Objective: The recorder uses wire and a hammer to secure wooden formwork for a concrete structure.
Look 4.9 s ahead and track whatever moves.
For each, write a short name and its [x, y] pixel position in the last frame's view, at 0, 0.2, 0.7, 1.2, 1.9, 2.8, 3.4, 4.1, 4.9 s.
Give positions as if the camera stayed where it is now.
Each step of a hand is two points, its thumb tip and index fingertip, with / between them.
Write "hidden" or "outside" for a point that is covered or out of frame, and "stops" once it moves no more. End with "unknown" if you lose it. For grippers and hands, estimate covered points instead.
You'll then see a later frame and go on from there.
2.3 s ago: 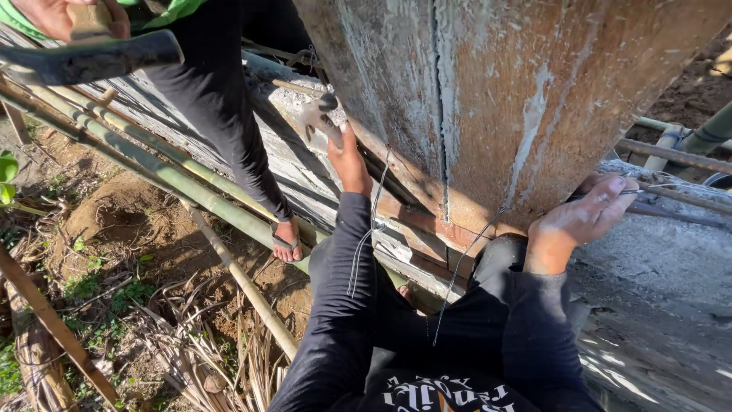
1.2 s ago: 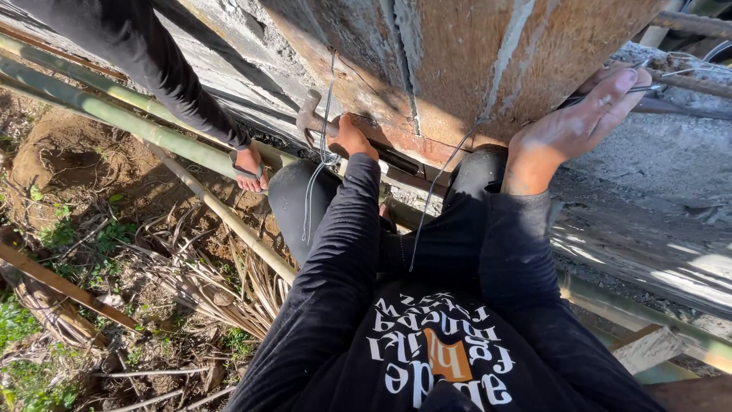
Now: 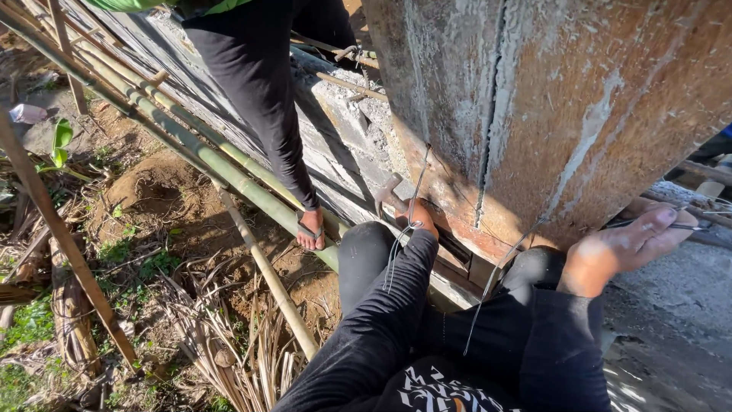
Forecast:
steel nail: [682, 227] [699, 266] hidden hidden hidden hidden hidden hidden hidden
right hand: [665, 216]/[646, 211] [677, 235]/[664, 222] [460, 155]/[447, 161] [462, 162]/[459, 163] [470, 158]/[464, 158] stops

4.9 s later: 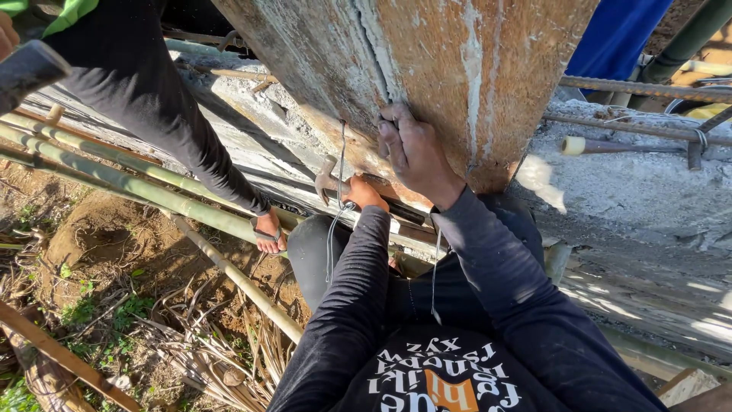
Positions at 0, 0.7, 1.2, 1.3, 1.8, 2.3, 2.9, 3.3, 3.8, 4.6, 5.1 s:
claw hammer: [349, 190] [355, 189] [342, 176] [343, 180] [338, 186] [345, 183] [333, 172] [331, 188] [348, 189] stops
left hand: [353, 175]/[356, 183] [359, 176]/[360, 180] [346, 162]/[338, 172] [349, 166]/[352, 173] [346, 170]/[357, 168] [343, 176]/[344, 175] [353, 165]/[348, 157] [353, 182]/[347, 182] [351, 175]/[361, 171] [352, 172]/[359, 182] [353, 173]/[346, 180]
right hand: [382, 125]/[381, 122] [388, 123]/[385, 122] [559, 106]/[543, 119] [563, 100]/[546, 115] [566, 109]/[549, 107] [561, 109]/[541, 112] [575, 91]/[551, 90] [564, 119]/[546, 118] [574, 99]/[553, 104] stops

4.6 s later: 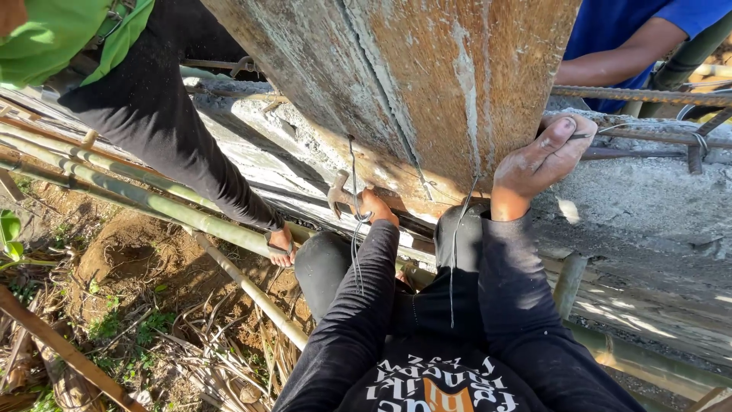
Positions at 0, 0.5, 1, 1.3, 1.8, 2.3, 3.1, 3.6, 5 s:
steel nail: [576, 136] [574, 134] [573, 132] [574, 130] [574, 131] [573, 129] [571, 129] [574, 127] [615, 161]
left hand: [363, 190]/[371, 199] [364, 191]/[357, 197] [365, 189]/[363, 194] [365, 189]/[373, 198] [364, 190]/[372, 201] [363, 194]/[374, 192] [361, 196]/[357, 195] [361, 194]/[364, 192] [366, 185]/[350, 195]
right hand: [573, 126]/[552, 128] [568, 123]/[550, 126] [568, 123]/[548, 126] [566, 120]/[548, 123] [566, 121]/[546, 126] [565, 119]/[548, 122] [562, 118]/[544, 125] [565, 116]/[547, 122] [608, 142]/[580, 139]

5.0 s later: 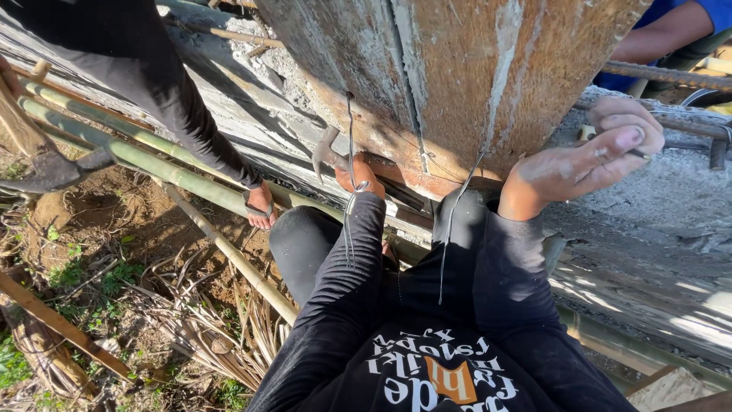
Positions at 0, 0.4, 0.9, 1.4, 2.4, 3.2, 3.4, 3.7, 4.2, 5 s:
claw hammer: [352, 167] [318, 164] [288, 213] [289, 212] [265, 161] [216, 264] [243, 228] [260, 212] [249, 234] [242, 232]
steel nail: [638, 153] [437, 150] [377, 151] [343, 160] [279, 111] [297, 109] stops
left hand: [358, 156]/[340, 166] [317, 141]/[320, 145] [259, 196]/[281, 194] [273, 191]/[285, 191] [285, 143]/[283, 147] [223, 276]/[223, 244] [266, 245]/[257, 215] [280, 201]/[292, 197] [262, 229]/[272, 220] [256, 218]/[272, 221]
right hand: [637, 131]/[604, 126] [448, 142]/[442, 137] [400, 149]/[387, 150] [357, 155]/[351, 158] [294, 124]/[281, 132] [308, 119]/[300, 137] [311, 117]/[302, 129] [312, 115]/[302, 129] [309, 117]/[298, 128] [314, 113]/[305, 124]

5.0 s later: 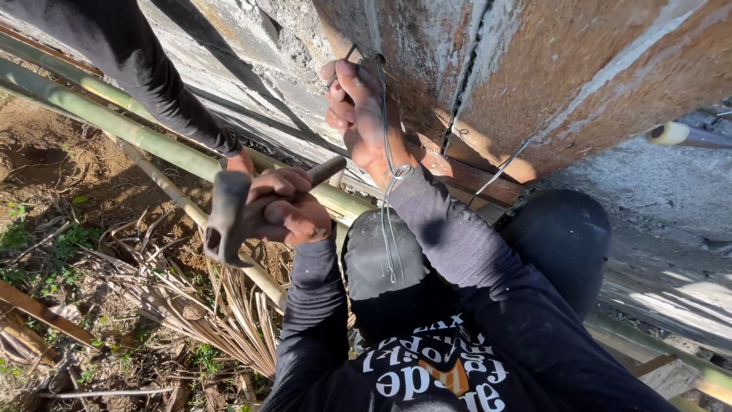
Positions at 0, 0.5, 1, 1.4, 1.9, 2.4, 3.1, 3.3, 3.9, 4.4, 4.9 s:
claw hammer: [261, 204] [280, 208] [296, 144] [306, 165] [278, 179] [286, 188] [298, 166] [312, 149] [357, 123] [304, 119] [281, 130]
steel nail: [349, 54] [359, 55] [357, 57] [369, 58] [358, 50] stops
left hand: [280, 188]/[294, 192] [281, 221]/[286, 193] [326, 138]/[325, 138] [330, 154]/[328, 158] [303, 165]/[304, 166] [301, 186]/[308, 173] [308, 160]/[305, 147] [342, 154]/[327, 135] [368, 135]/[362, 109] [343, 125]/[328, 96] [199, 266]/[139, 262]
right hand: [344, 65]/[331, 78] [354, 65]/[340, 77] [354, 66]/[342, 78] [364, 68]/[349, 80] [447, 120]/[432, 131] [477, 125]/[456, 142] [457, 134]/[445, 126] [408, 151]/[420, 125] [390, 145]/[412, 115] [348, 131]/[367, 89] [366, 94]/[385, 78]

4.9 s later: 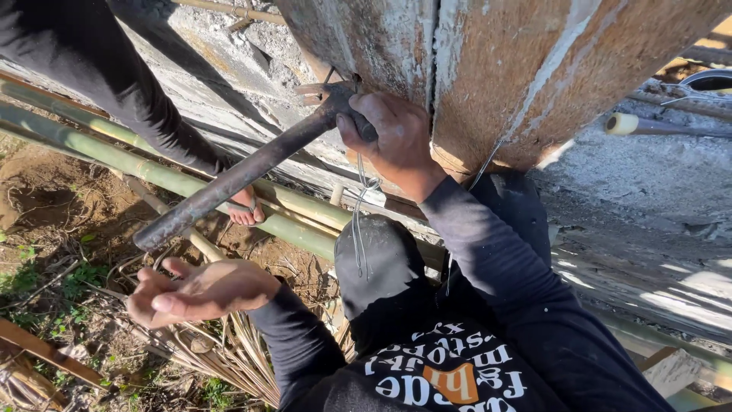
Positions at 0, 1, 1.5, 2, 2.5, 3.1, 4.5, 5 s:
claw hammer: [263, 158] [209, 112] [329, 68] [232, 164] [449, 228] [433, 226] [433, 232] [435, 200]
looped tie wire: [368, 183] [368, 183] [368, 183] [368, 183] [366, 170] [317, 65] [363, 133] [371, 134]
left hand: [191, 293]/[134, 293] [33, 114]/outside [38, 112]/[48, 81] outside/[5, 178] [320, 153]/[339, 131] [264, 26]/[273, 24] [379, 165]/[345, 154] [408, 264]/[378, 220]
right hand: [341, 118]/[357, 103] [348, 108]/[343, 97] [358, 59]/[355, 59] [370, 137]/[363, 132] [473, 148]/[490, 149] [431, 150]/[433, 154] [409, 168]/[408, 169] [446, 149]/[452, 147]

